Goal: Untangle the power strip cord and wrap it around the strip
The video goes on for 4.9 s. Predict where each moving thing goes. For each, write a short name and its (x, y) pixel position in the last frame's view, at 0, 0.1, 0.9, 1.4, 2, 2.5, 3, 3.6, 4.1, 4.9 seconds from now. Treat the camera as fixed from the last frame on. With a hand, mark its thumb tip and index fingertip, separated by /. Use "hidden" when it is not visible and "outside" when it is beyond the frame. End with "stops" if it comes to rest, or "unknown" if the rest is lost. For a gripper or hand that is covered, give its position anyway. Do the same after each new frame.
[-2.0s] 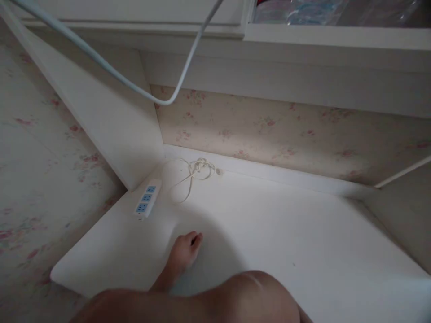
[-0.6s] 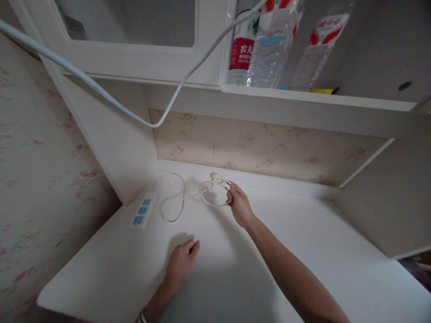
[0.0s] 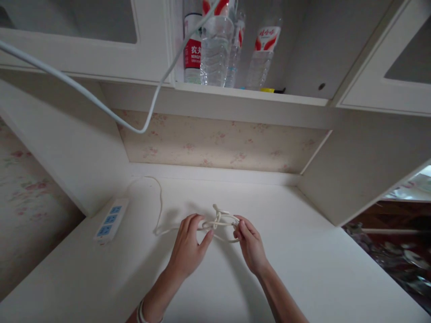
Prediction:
white power strip cord with plug: (217, 222) (220, 223) (207, 234) (207, 231) (209, 228) (214, 227) (218, 228) (221, 221) (220, 207) (203, 237)
left hand: (209, 231)/(206, 220) (213, 232)/(212, 220) (207, 242)/(206, 235) (204, 239)/(207, 234) (182, 227)/(185, 229) (185, 236)/(190, 237) (181, 227)/(186, 225) (201, 237)/(200, 231) (195, 235)/(197, 227) (206, 252)/(208, 239)
right hand: (241, 222)/(233, 218) (237, 225)/(230, 221) (217, 242)/(216, 234) (220, 228)/(220, 227) (231, 226)/(230, 228) (235, 227)/(233, 231) (240, 227)/(238, 230) (247, 212)/(243, 214) (246, 198)/(245, 199) (217, 230)/(215, 229)

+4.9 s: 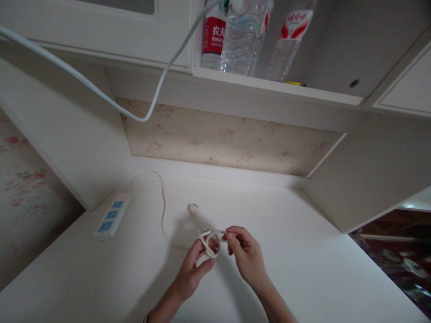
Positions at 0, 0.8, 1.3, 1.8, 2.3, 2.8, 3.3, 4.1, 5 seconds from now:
white power strip cord with plug: (211, 240) (203, 229) (204, 225) (208, 214) (211, 218) (211, 221) (212, 223) (216, 220) (230, 223)
left hand: (214, 258)/(216, 242) (203, 239)/(207, 236) (206, 237)/(206, 226) (205, 228)/(210, 212) (210, 227)/(212, 235) (210, 228)/(212, 236) (212, 228)/(216, 230) (187, 213)/(186, 213) (229, 228)/(226, 244)
right hand: (228, 235)/(225, 233) (263, 217)/(262, 217) (253, 236)/(255, 219) (255, 229)/(261, 232) (255, 223)/(256, 225) (238, 222)/(232, 214) (224, 229)/(218, 224) (246, 218)/(245, 218) (239, 223)/(236, 224)

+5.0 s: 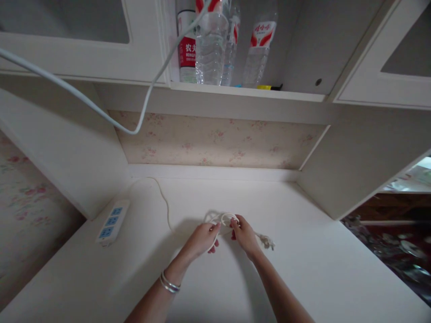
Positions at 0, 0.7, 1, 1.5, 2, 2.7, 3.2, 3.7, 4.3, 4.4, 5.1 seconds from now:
white power strip cord with plug: (223, 220) (225, 218) (222, 222) (225, 220) (223, 220) (210, 217) (226, 203) (220, 205) (209, 216) (211, 219) (205, 224)
left hand: (221, 224)/(220, 239) (194, 235)/(199, 240) (204, 235)/(208, 256) (237, 250)/(236, 261) (221, 247)/(221, 257) (207, 257)/(191, 275) (243, 243)/(244, 250) (250, 270)/(256, 269) (206, 215)/(210, 213) (206, 216)/(210, 214) (200, 214)/(201, 225)
right hand: (232, 219)/(230, 220) (246, 211)/(245, 217) (238, 214)/(238, 221) (238, 214)/(238, 222) (234, 211)/(234, 220) (250, 205)/(249, 210) (241, 187)/(238, 191) (226, 206)/(222, 211) (216, 223)/(207, 220) (217, 228)/(208, 219) (249, 231)/(242, 228)

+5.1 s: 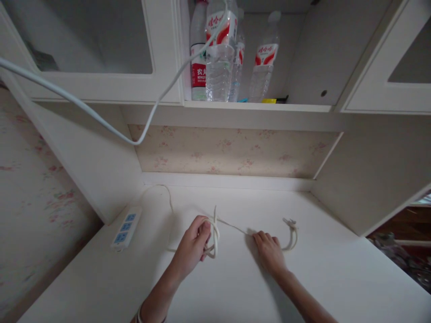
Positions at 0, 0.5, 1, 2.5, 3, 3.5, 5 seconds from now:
white power strip cord with plug: (214, 233) (219, 239) (223, 241) (224, 232) (224, 234) (223, 234) (225, 237)
left hand: (210, 222)/(211, 233) (214, 233)/(214, 242) (221, 238)/(220, 247) (215, 220)/(216, 226) (218, 221)/(218, 228) (216, 220)/(217, 227) (219, 226)/(221, 229)
right hand: (259, 243)/(252, 239) (260, 228)/(256, 225) (227, 249)/(228, 256) (267, 259)/(247, 260) (289, 270)/(272, 253) (332, 278)/(328, 283) (294, 246)/(303, 234)

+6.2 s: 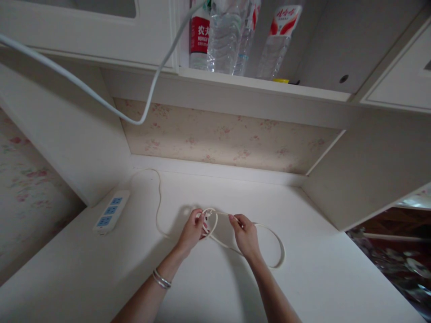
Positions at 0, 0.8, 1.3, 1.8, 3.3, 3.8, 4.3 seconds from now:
white power strip with blue sockets: (112, 210) (112, 210) (112, 210) (112, 210) (112, 210) (110, 209) (148, 210)
white power strip cord with plug: (215, 226) (220, 248) (224, 233) (221, 231) (209, 227) (226, 210) (230, 209)
left hand: (205, 213)/(205, 214) (206, 216)/(209, 223) (190, 214)/(193, 200) (175, 201)/(180, 189) (161, 213)/(164, 209) (121, 218)/(107, 213) (152, 219)/(148, 210)
right hand: (232, 215)/(230, 223) (298, 198)/(296, 207) (357, 190)/(354, 187) (304, 193)/(306, 196) (213, 225)/(217, 214) (246, 209)/(251, 204) (230, 218)/(234, 205)

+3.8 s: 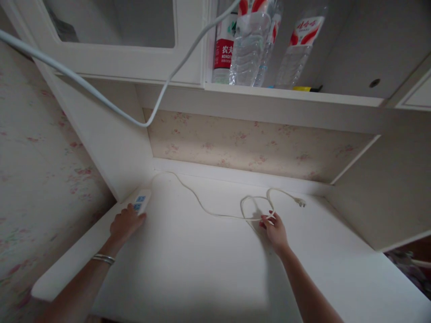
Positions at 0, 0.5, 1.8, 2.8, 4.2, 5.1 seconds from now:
white power strip with blue sockets: (137, 205) (171, 208) (224, 222) (219, 225) (233, 271) (221, 236)
white power strip cord with plug: (242, 215) (247, 214) (269, 228) (283, 230) (278, 233) (280, 232)
left hand: (146, 214)/(134, 209) (174, 217)/(169, 208) (226, 239)/(224, 215) (224, 238)/(214, 220) (237, 298)/(228, 266) (232, 252)/(223, 220)
right hand: (264, 216)/(269, 211) (247, 223)/(251, 210) (215, 221)/(212, 218) (224, 237)/(231, 234) (235, 207)/(234, 222) (229, 244)/(227, 247)

